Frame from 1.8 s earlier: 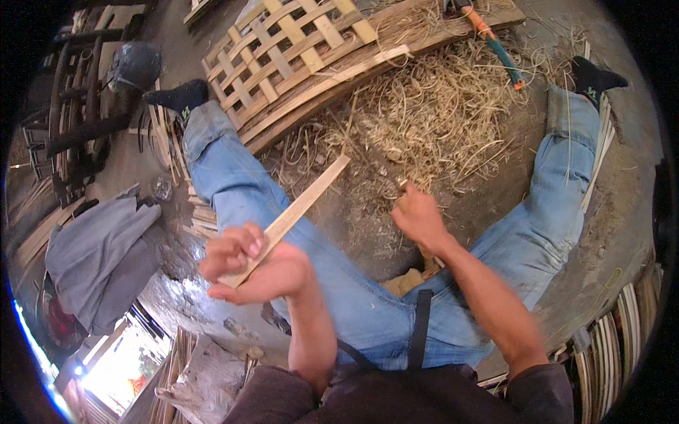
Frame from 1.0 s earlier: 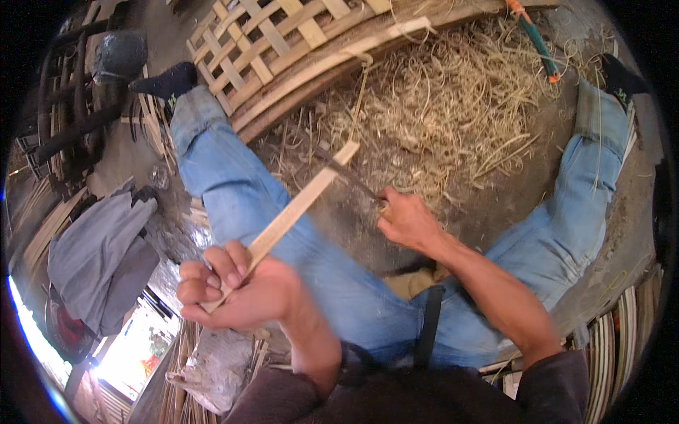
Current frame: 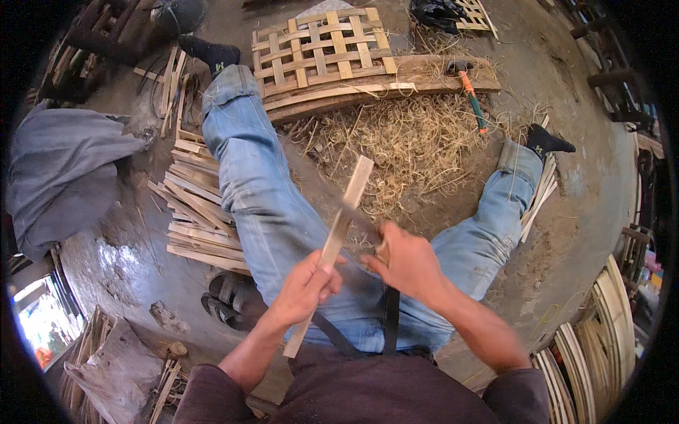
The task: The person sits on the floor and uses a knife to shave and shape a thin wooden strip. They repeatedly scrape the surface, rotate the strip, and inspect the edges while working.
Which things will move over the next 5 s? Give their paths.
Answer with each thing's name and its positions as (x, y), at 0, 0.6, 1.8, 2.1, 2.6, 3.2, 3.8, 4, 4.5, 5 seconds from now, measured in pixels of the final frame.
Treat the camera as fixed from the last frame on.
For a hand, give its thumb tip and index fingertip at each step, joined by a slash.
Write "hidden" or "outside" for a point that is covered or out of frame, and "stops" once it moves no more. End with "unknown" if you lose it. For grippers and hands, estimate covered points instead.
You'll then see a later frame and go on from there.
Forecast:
thin pale wooden strip: (332, 249) (340, 276) (330, 289) (339, 282) (335, 289) (404, 229) (409, 217) (394, 215) (403, 227) (405, 260)
long knife with wooden handle: (371, 233) (386, 240) (341, 317) (381, 268) (408, 238) (461, 137) (474, 129) (463, 139) (464, 151) (419, 167)
left hand: (331, 266)/(341, 266) (338, 292)/(342, 293) (335, 294)/(345, 295) (339, 291)/(346, 288) (336, 292)/(343, 290) (289, 245)/(304, 237) (354, 299)/(337, 300) (318, 297)/(308, 304) (338, 297)/(335, 283) (322, 271)/(325, 271)
right hand: (368, 258)/(383, 238) (413, 242)/(417, 233) (388, 317)/(395, 311) (407, 277)/(409, 269) (429, 258)/(432, 249) (433, 151)/(433, 151) (451, 135)/(452, 134) (438, 142)/(441, 143) (442, 155)/(443, 155) (401, 186)/(402, 185)

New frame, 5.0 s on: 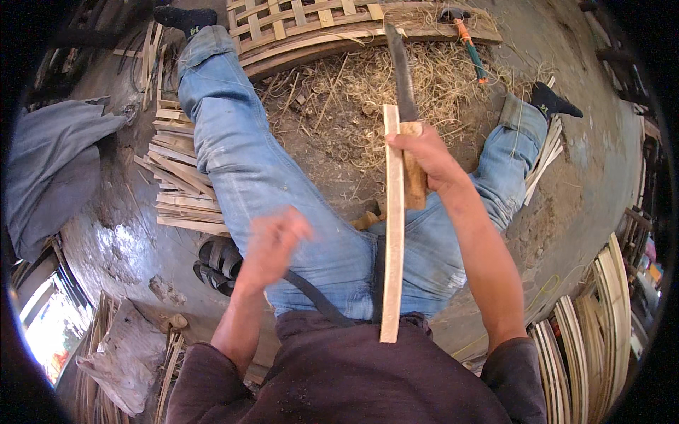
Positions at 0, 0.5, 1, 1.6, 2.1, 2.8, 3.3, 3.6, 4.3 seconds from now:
thin pale wooden strip: (395, 217) (364, 174) (337, 196) (329, 162) (316, 156) (290, 136) (294, 143) (301, 146) (310, 167)
long knife with wooden handle: (408, 114) (425, 111) (438, 140) (355, 153) (355, 172) (364, 146) (351, 165) (337, 174) (328, 151)
left hand: (301, 230)/(304, 230) (315, 250)/(315, 236) (272, 201)/(264, 189) (312, 214)/(302, 188) (275, 201)/(271, 195) (227, 170)/(239, 184) (237, 181)/(245, 187) (249, 188)/(248, 201) (303, 218)/(319, 219)
right hand: (388, 135)/(391, 134) (398, 119)/(401, 122) (409, 144)/(419, 144) (330, 167)/(340, 165) (370, 189)/(382, 177) (368, 172)/(378, 161) (364, 190)/(367, 179) (348, 195)/(354, 187) (311, 180)/(322, 167)

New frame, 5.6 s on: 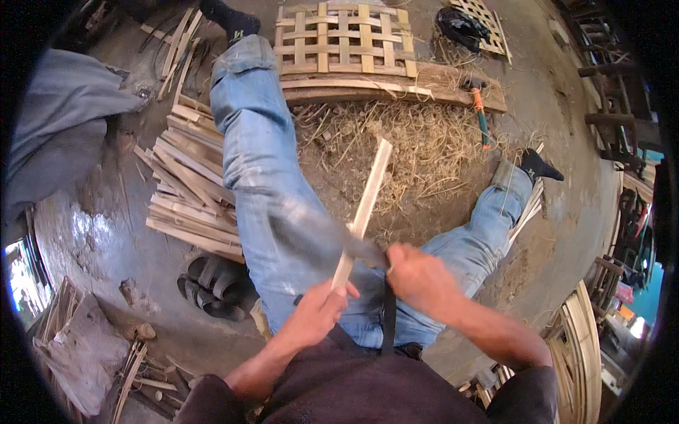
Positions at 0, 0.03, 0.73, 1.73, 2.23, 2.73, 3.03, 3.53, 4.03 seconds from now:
thin pale wooden strip: (352, 242) (356, 243) (364, 251) (357, 268) (351, 267) (358, 273) (353, 273) (342, 261) (352, 267)
long knife with wooden handle: (371, 254) (364, 264) (377, 240) (404, 206) (392, 235) (409, 218) (406, 230) (379, 244) (434, 206)
left hand: (342, 292)/(352, 301) (342, 293)/(352, 302) (347, 303)/(356, 308) (367, 264)/(380, 265) (361, 269)/(370, 267) (368, 274)/(376, 269) (361, 280)/(372, 275) (349, 265)/(360, 262) (361, 266)/(370, 265)
right hand: (397, 267)/(399, 261) (398, 266)/(401, 260) (406, 247)/(410, 239) (385, 232)/(397, 219) (410, 260)/(414, 254) (426, 240)/(431, 233) (433, 238)/(438, 232) (405, 271)/(412, 265) (421, 221)/(427, 216)

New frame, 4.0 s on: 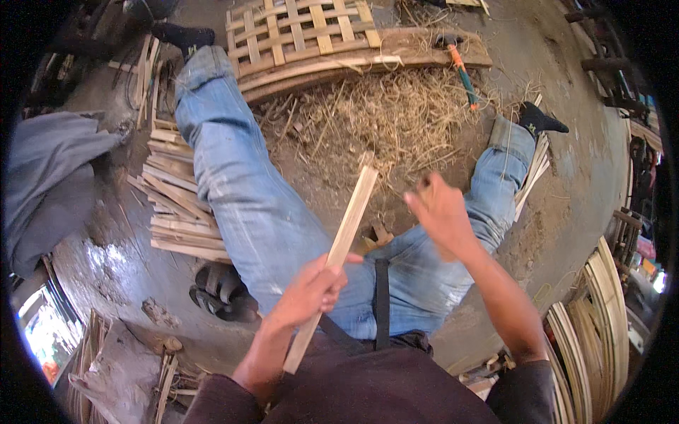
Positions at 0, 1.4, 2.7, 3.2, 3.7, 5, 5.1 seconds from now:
thin pale wooden strip: (335, 265) (363, 201) (335, 233) (335, 245) (325, 264) (314, 253) (307, 254)
long knife with wooden handle: (420, 187) (396, 165) (398, 181) (381, 184) (380, 234) (371, 206) (318, 284)
left hand: (343, 264)/(357, 259) (318, 298)/(322, 315) (286, 315)/(297, 335) (317, 279)/(327, 287) (310, 293)/(316, 309) (307, 287)/(322, 297) (300, 291)/(317, 296)
right hand: (407, 205)/(414, 198) (373, 175)/(373, 172) (403, 205)/(412, 194) (353, 206)/(365, 192) (408, 245)/(412, 235) (390, 244)/(398, 232) (362, 291)/(371, 276)

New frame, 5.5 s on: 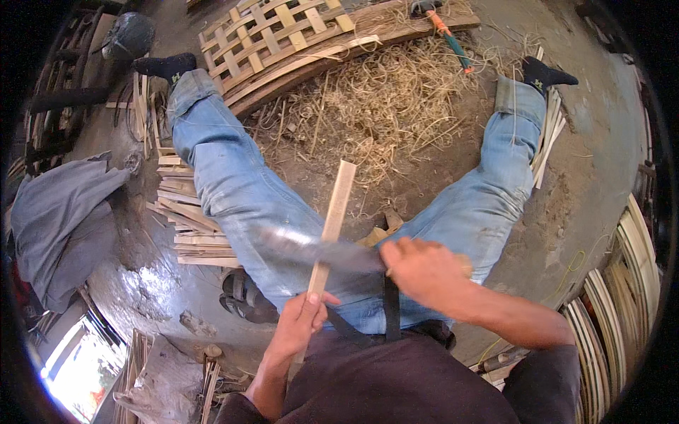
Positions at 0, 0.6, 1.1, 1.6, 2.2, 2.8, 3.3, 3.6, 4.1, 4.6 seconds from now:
thin pale wooden strip: (323, 263) (319, 272) (320, 255) (313, 209) (327, 212) (320, 259) (301, 242) (311, 248) (328, 275) (313, 277)
long knife with wooden handle: (363, 258) (363, 247) (321, 282) (398, 190) (366, 259) (388, 175) (381, 179) (370, 210) (371, 180) (370, 234)
left hand: (312, 293)/(334, 304) (316, 300)/(329, 297) (309, 304)/(311, 287) (301, 262)/(318, 262) (298, 279)/(312, 292) (308, 308)/(326, 312) (296, 294)/(311, 295) (299, 298)/(315, 305) (316, 299)/(336, 305) (307, 296)/(314, 295)
right hand: (398, 254)/(401, 243) (398, 257)/(401, 251) (359, 291)/(363, 279) (407, 221)/(413, 198) (400, 250)/(398, 246) (403, 205)/(407, 196) (399, 207)/(401, 202) (388, 247)/(390, 237) (350, 210)/(358, 195) (400, 235)/(403, 227)

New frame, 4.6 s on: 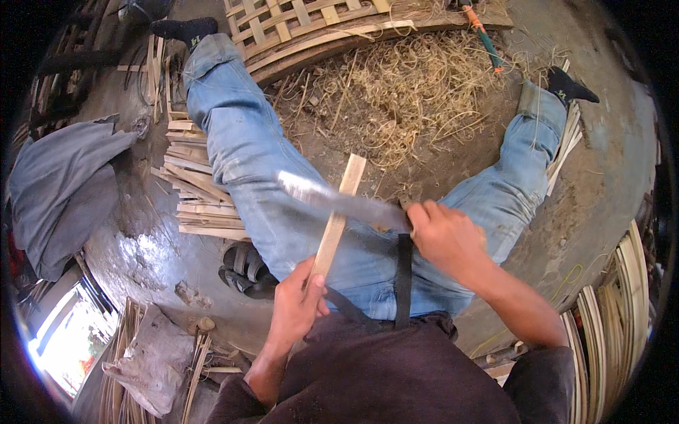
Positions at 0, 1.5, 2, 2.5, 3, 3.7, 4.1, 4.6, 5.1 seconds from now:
thin pale wooden strip: (325, 254) (318, 255) (314, 256) (319, 249) (314, 243) (324, 252) (321, 253) (314, 251) (315, 245)
long knife with wooden handle: (388, 216) (391, 221) (370, 244) (328, 273) (350, 275) (398, 182) (389, 194) (371, 226) (393, 177)
left hand: (317, 274)/(324, 274) (314, 274)/(317, 258) (315, 271)/(315, 255) (313, 270)/(325, 260) (312, 272)/(331, 271) (316, 274)/(338, 278) (318, 279)/(329, 270) (315, 278)/(321, 262) (307, 267)/(323, 266)
right hand: (418, 221)/(423, 214) (412, 238)/(417, 226) (409, 236)/(413, 228) (371, 275)/(381, 266) (386, 264)/(390, 255) (419, 203)/(423, 193) (412, 214)/(417, 207) (399, 234)/(400, 228) (406, 205)/(409, 196)

